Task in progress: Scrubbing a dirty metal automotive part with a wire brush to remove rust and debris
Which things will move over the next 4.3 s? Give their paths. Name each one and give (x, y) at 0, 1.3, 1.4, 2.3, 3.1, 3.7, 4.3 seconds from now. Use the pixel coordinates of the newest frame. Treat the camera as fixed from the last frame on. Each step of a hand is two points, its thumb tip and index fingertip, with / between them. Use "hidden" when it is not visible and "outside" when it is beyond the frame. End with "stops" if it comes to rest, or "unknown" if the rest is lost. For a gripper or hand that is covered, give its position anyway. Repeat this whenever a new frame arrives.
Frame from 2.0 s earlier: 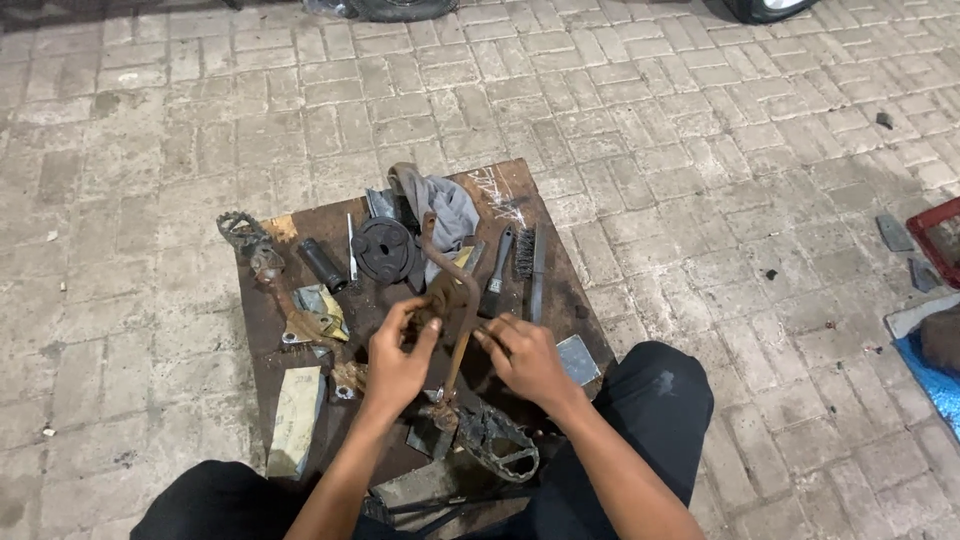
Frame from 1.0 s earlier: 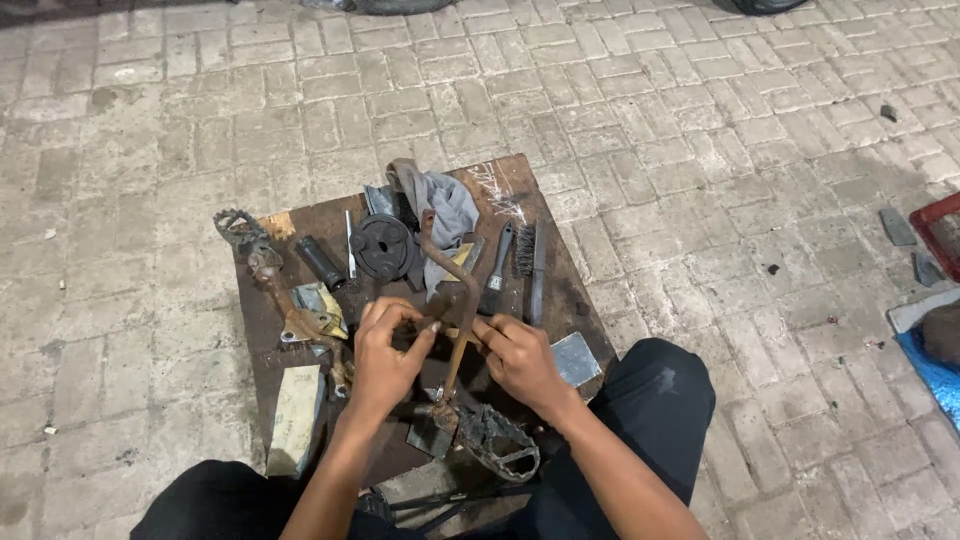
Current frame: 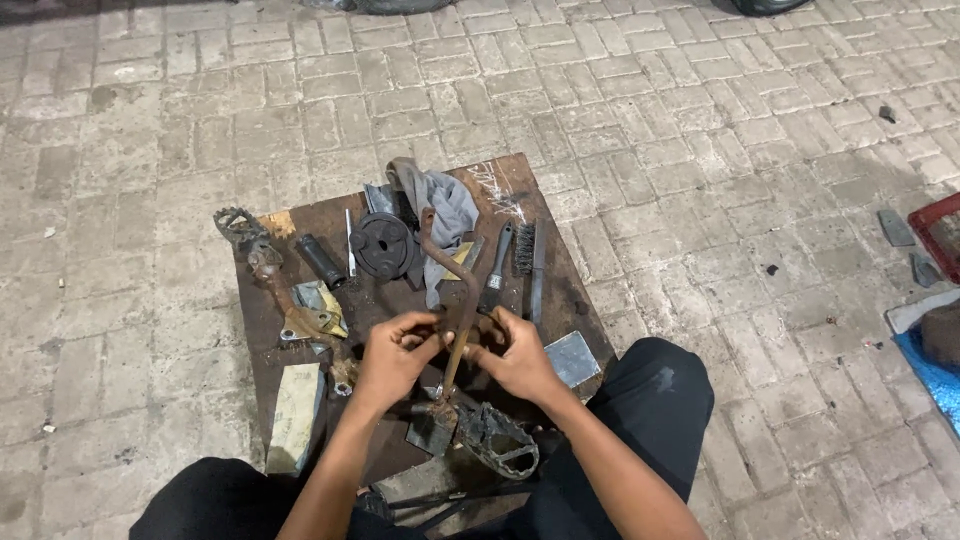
brown stained rag: (446, 333) (450, 313) (452, 314) (459, 347) (456, 344) (455, 345) (423, 322)
left hand: (446, 342)/(443, 324) (442, 331)/(449, 326) (443, 335)/(449, 324) (450, 339)/(447, 339) (443, 329)/(445, 323) (449, 328)/(455, 317) (388, 301)/(413, 283)
right hand: (461, 351)/(494, 347) (478, 333)/(466, 322) (489, 328)/(480, 360) (477, 336)/(468, 351) (469, 344)/(469, 358) (470, 333)/(466, 351) (487, 324)/(476, 339)

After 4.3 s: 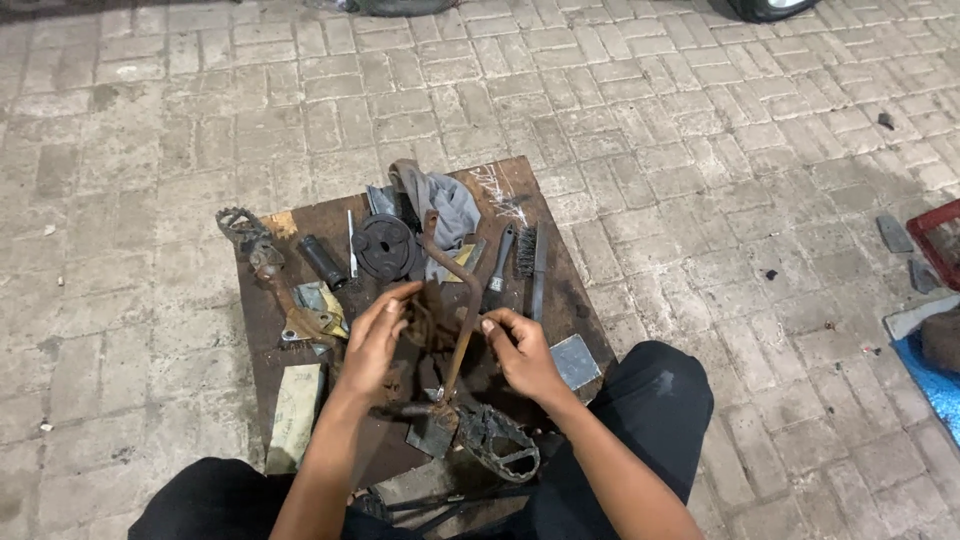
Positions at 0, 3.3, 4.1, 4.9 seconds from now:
thin metal pick: (480, 316) (478, 322) (485, 338) (458, 378)
right hand: (490, 324)/(479, 338) (489, 324)/(480, 334) (495, 338)/(486, 341) (469, 387)/(480, 371)

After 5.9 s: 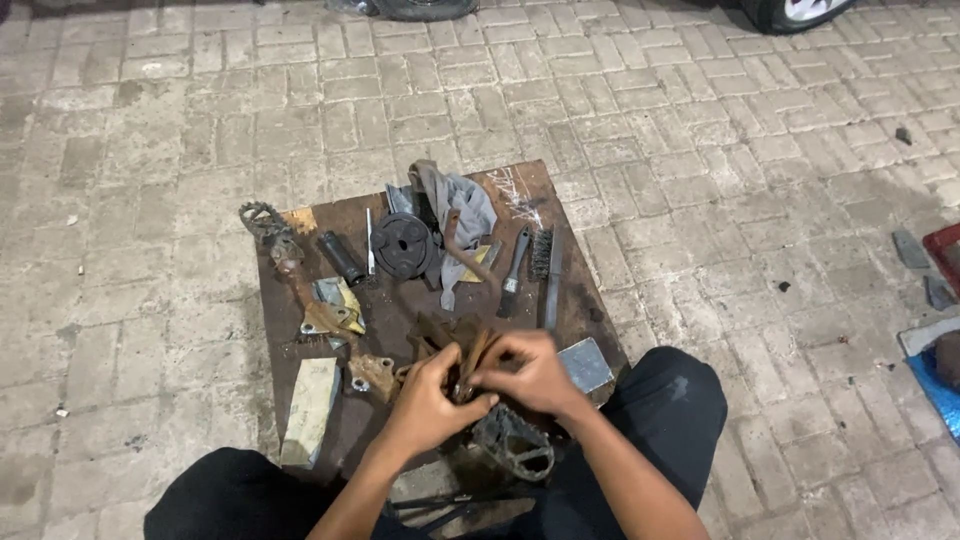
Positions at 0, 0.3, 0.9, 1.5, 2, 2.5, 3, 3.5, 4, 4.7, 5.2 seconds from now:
right hand: (475, 380)/(486, 371) (479, 376)/(492, 366) (482, 363)/(503, 356) (478, 369)/(501, 363) (477, 375)/(496, 370) (467, 381)/(492, 375) (473, 378)/(502, 372) (480, 372)/(505, 365) (474, 390)/(487, 379) (481, 377)/(494, 374) (475, 375)/(478, 365)

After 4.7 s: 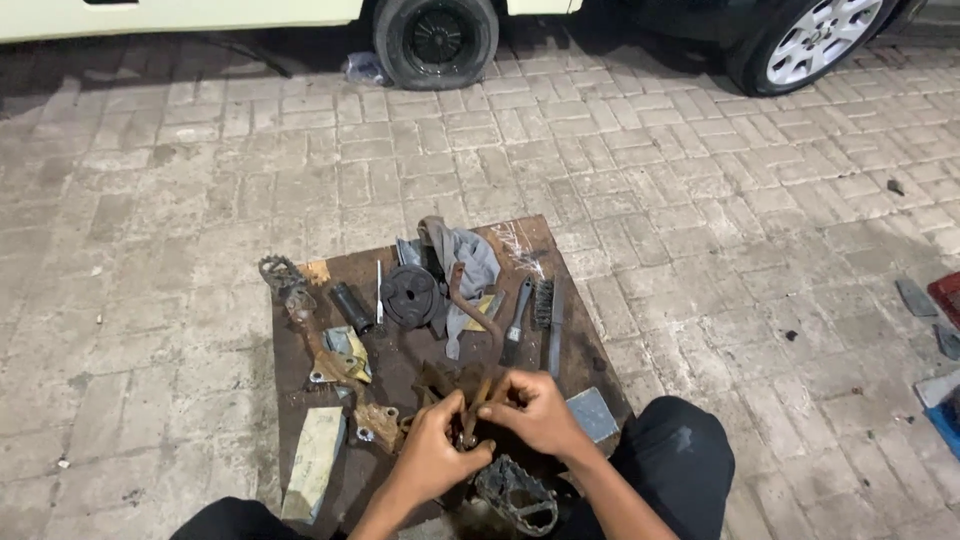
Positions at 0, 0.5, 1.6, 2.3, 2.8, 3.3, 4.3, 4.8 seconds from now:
thin metal pick: (482, 413) (476, 406) (468, 418) (475, 405) (478, 401) (466, 427) (472, 423) (463, 425)
right hand: (479, 418)/(492, 415) (473, 416)/(476, 405) (472, 415)/(482, 413) (476, 409)/(492, 406) (474, 412)/(484, 405) (469, 428)/(471, 422) (471, 423)/(475, 416) (470, 420)/(482, 420)

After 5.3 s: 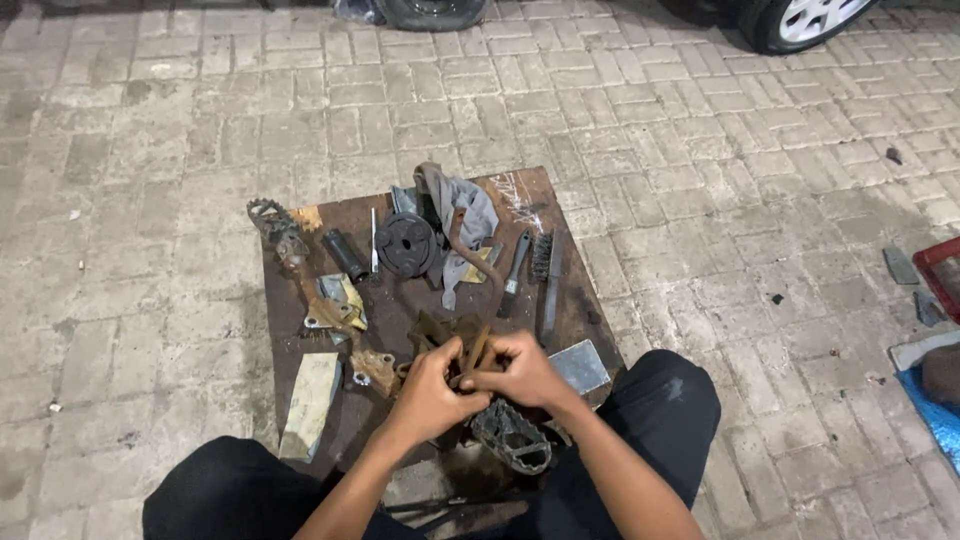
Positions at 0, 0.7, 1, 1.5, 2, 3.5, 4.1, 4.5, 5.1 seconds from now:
thin metal pick: (463, 381) (469, 364) (479, 353) (466, 375) (460, 377) (471, 357) (472, 358) (465, 368) (469, 370)
left hand: (482, 402)/(457, 344) (486, 381)/(456, 376) (485, 394)/(483, 356) (480, 392)/(474, 365) (492, 377)/(461, 373) (481, 392)/(475, 362) (482, 394)/(480, 363) (482, 399)/(481, 363) (486, 401)/(464, 349)
right hand: (472, 379)/(481, 370) (463, 368)/(483, 366) (476, 364)/(495, 360) (470, 373)/(482, 369) (456, 377)/(478, 375) (470, 360)/(493, 367) (471, 365)/(505, 367) (470, 366)/(502, 373) (473, 365)/(486, 371)

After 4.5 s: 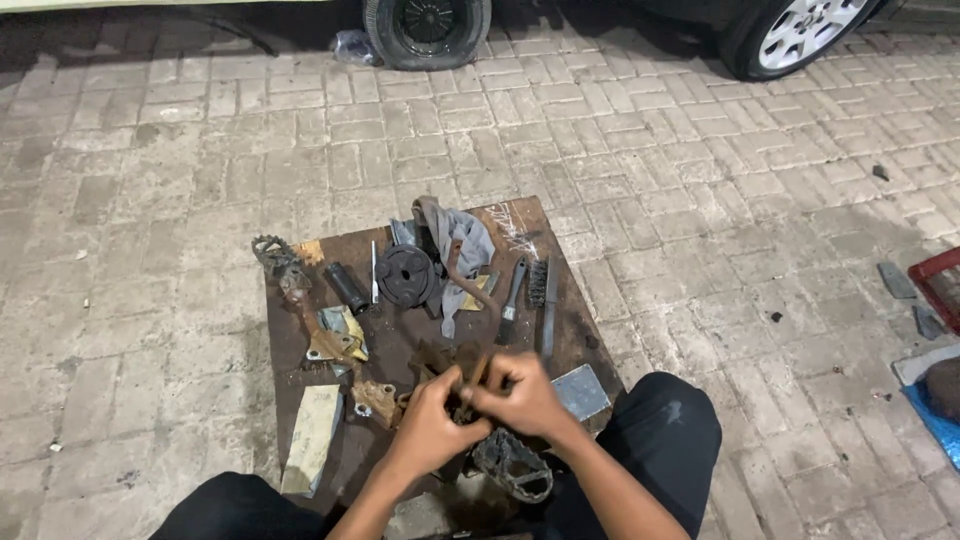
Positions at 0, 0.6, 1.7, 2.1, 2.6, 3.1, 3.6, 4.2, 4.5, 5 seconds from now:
brown stained rag: (449, 359) (449, 359) (449, 359) (449, 359) (449, 359) (444, 364) (430, 354) (460, 354) (443, 344) (458, 360)
thin metal pick: (465, 395) (469, 397) (476, 379) (463, 404) (509, 341) (500, 342) (482, 365) (484, 356) (484, 350) (483, 362)
left hand: (483, 426)/(481, 389) (487, 427)/(464, 375) (488, 420)/(477, 397) (483, 425)/(476, 388) (484, 415)/(470, 401) (437, 392)/(433, 372) (428, 340)/(434, 338) (462, 363)/(462, 358) (447, 362)/(439, 350) (449, 386)/(462, 360)
right hand: (470, 393)/(502, 399) (473, 392)/(486, 397) (475, 385)/(510, 393) (466, 401)/(485, 407) (513, 352)/(519, 360) (502, 351)/(500, 344) (482, 369)/(488, 378) (489, 356)/(487, 366) (492, 351)/(491, 365) (487, 369)/(483, 365)

